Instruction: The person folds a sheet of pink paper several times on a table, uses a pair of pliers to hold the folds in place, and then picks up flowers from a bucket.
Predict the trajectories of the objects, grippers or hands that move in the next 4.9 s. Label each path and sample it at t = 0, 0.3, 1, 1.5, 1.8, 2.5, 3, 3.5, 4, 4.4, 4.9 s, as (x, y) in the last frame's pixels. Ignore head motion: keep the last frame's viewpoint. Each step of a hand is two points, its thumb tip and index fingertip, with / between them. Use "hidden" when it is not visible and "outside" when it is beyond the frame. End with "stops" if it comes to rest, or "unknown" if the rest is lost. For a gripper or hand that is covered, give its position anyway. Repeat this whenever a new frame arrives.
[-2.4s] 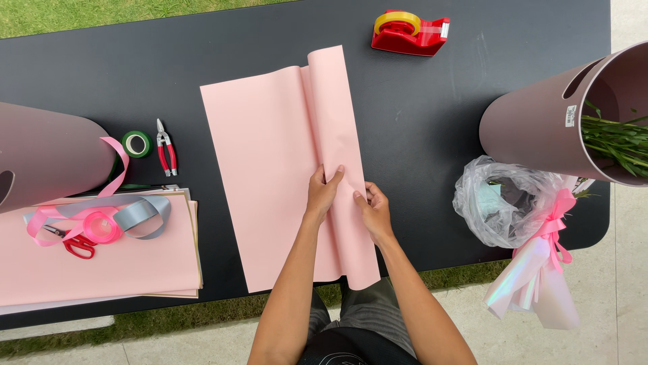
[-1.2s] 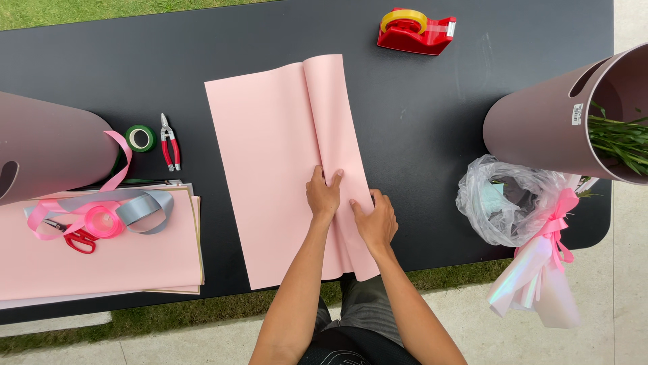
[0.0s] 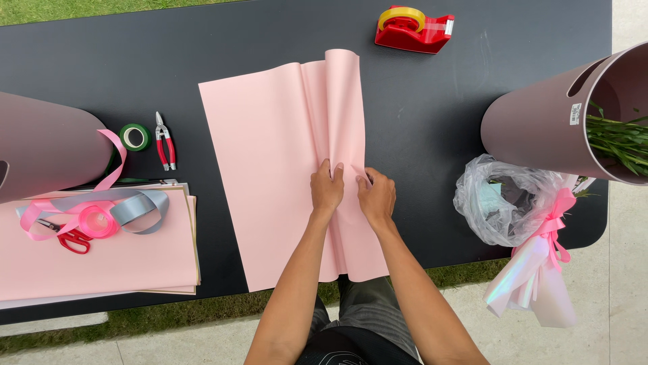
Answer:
left hand: (340, 167)/(337, 173) (340, 164)/(330, 162) (337, 175)/(333, 174) (321, 173)/(320, 169) (319, 176)/(315, 175) (330, 180)/(322, 174) (332, 178)/(324, 173) (331, 181)/(321, 172) (330, 181)/(320, 174) (331, 180)/(323, 173) (333, 179)/(323, 169)
right hand: (353, 180)/(356, 175) (352, 190)/(350, 172) (346, 200)/(341, 186) (339, 185)/(338, 175) (339, 185)/(338, 176) (339, 185)/(336, 177) (339, 184)/(339, 172) (340, 182)/(338, 175) stops

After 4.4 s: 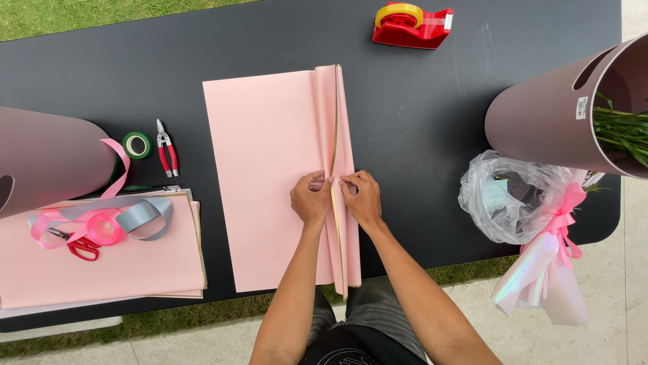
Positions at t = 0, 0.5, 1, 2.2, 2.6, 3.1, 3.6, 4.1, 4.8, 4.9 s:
right hand: (341, 183)/(340, 179) (338, 183)/(337, 179) (342, 185)/(336, 180) (342, 217)/(340, 186) (350, 208)/(342, 185) (356, 205)/(348, 187) (337, 205)/(340, 187) (345, 203)/(340, 188) (350, 201)/(344, 191) (350, 201)/(345, 191)

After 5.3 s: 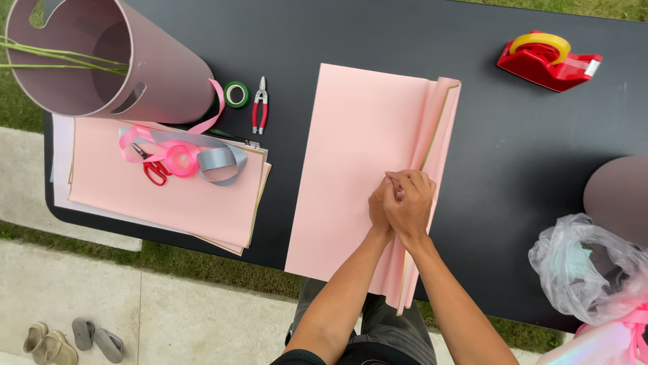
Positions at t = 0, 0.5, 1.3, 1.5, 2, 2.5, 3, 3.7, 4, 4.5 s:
pink wrapping paper sheet: (370, 180) (380, 166) (382, 175) (372, 190) (366, 178) (366, 180) (364, 182) (367, 188) (373, 188) (352, 189)
green floral tape roll: (236, 94) (236, 94) (246, 106) (315, 117) (421, 196) (415, 197) (416, 196) (439, 198) (443, 207) (411, 205)
left hand: (409, 190)/(401, 189) (415, 194)/(414, 197) (418, 210)/(423, 202) (407, 212)/(409, 207) (404, 209)/(404, 196) (402, 212)/(399, 192) (367, 209)/(364, 201) (279, 238)/(281, 233) (311, 231)/(312, 227) (404, 210)/(400, 200)
right hand: (389, 177)/(386, 176) (275, 129)/(276, 120) (257, 117)/(263, 116) (321, 138)/(322, 133) (420, 210)/(421, 206) (416, 209)/(416, 207) (427, 210)/(426, 204) (419, 194)/(442, 187) (435, 203)/(446, 194) (407, 210)/(408, 185)

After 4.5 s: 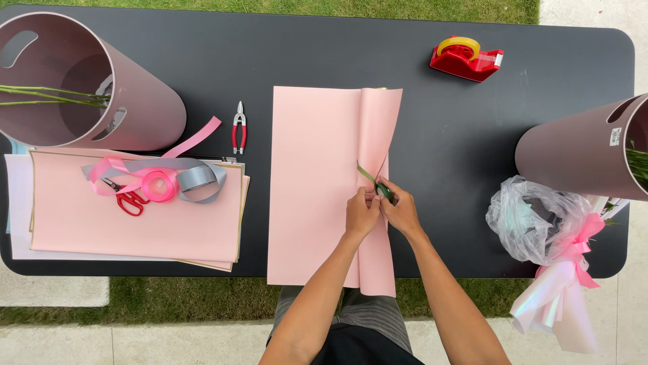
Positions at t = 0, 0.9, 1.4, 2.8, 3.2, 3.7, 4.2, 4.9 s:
green floral tape roll: (385, 192) (294, 173) (252, 159) stops
red-handled pliers: (239, 127) (239, 127) (239, 127) (399, 134) (420, 191) (410, 186) (401, 188) (396, 184)
left hand: (380, 197)/(374, 191) (359, 200)/(350, 196) (358, 201)/(346, 191) (372, 201)/(370, 200) (392, 199)/(390, 198) (384, 195)/(379, 194) (382, 195)/(374, 186) (370, 194)/(369, 190)
right hand: (383, 196)/(379, 175) (298, 167)/(289, 159) (263, 154)/(251, 142) (390, 139)/(385, 118) (406, 199)/(412, 186) (400, 189)/(403, 181) (387, 191)/(393, 180) (380, 192)/(388, 179)

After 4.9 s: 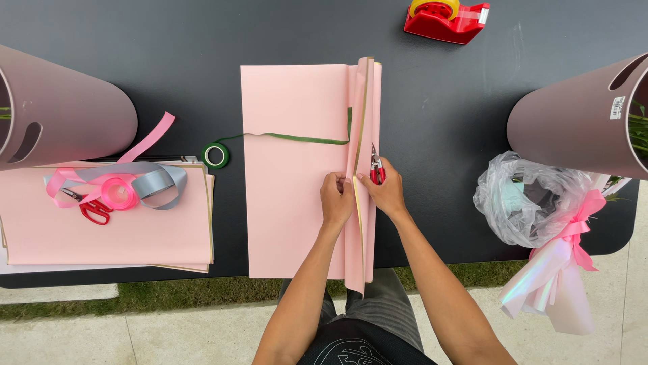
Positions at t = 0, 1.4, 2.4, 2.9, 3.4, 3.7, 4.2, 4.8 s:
green floral tape roll: (215, 155) (215, 155) (215, 155) (215, 155) (215, 155) (214, 153) (202, 140) (179, 136)
red-handled pliers: (377, 167) (365, 182) (366, 177) stops
left hand: (348, 182)/(347, 177) (354, 183)/(347, 179) (337, 199)/(326, 187) (258, 236)/(249, 233) (255, 218)/(243, 209) (218, 178)/(207, 160) (213, 145)/(193, 134) (208, 157)/(176, 129)
right hand: (359, 178)/(367, 164) (363, 186)/(362, 166) (377, 180)/(372, 172) (316, 192)/(312, 188) (294, 143)/(298, 142) (253, 142)/(257, 126) (239, 132)/(243, 133) (256, 162)/(261, 149)

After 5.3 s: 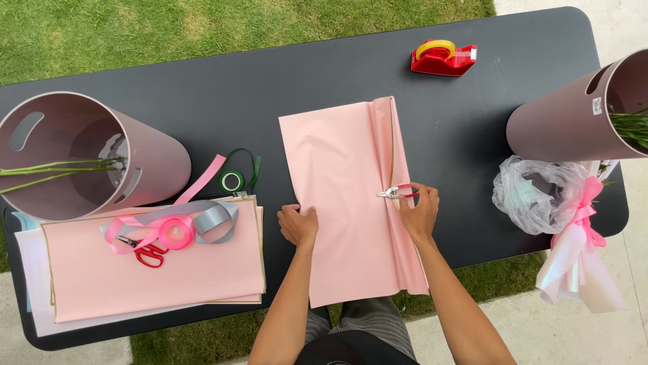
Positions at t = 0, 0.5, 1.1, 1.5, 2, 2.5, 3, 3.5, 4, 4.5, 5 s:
pink wrapping paper sheet: (352, 201) (358, 204) (379, 194) (377, 195) (382, 193) stops
left hand: (313, 210)/(298, 210) (315, 203)/(307, 197) (364, 193)/(362, 189) (361, 199)/(361, 196) (368, 209)/(370, 192) (367, 209)/(373, 197) (374, 210)/(377, 191) (370, 190)/(371, 191) (369, 190)/(361, 194) (366, 180)/(363, 187) (363, 178)/(367, 180)
right hand: (405, 198)/(411, 187) (382, 209)/(393, 190) (365, 232)/(384, 207) (369, 232)/(376, 206) (400, 221)/(397, 205) (388, 217)/(386, 208) (383, 221)/(381, 210) (380, 223)/(374, 209) (371, 239)/(369, 221) (386, 254)/(381, 230) (381, 246)/(382, 226)

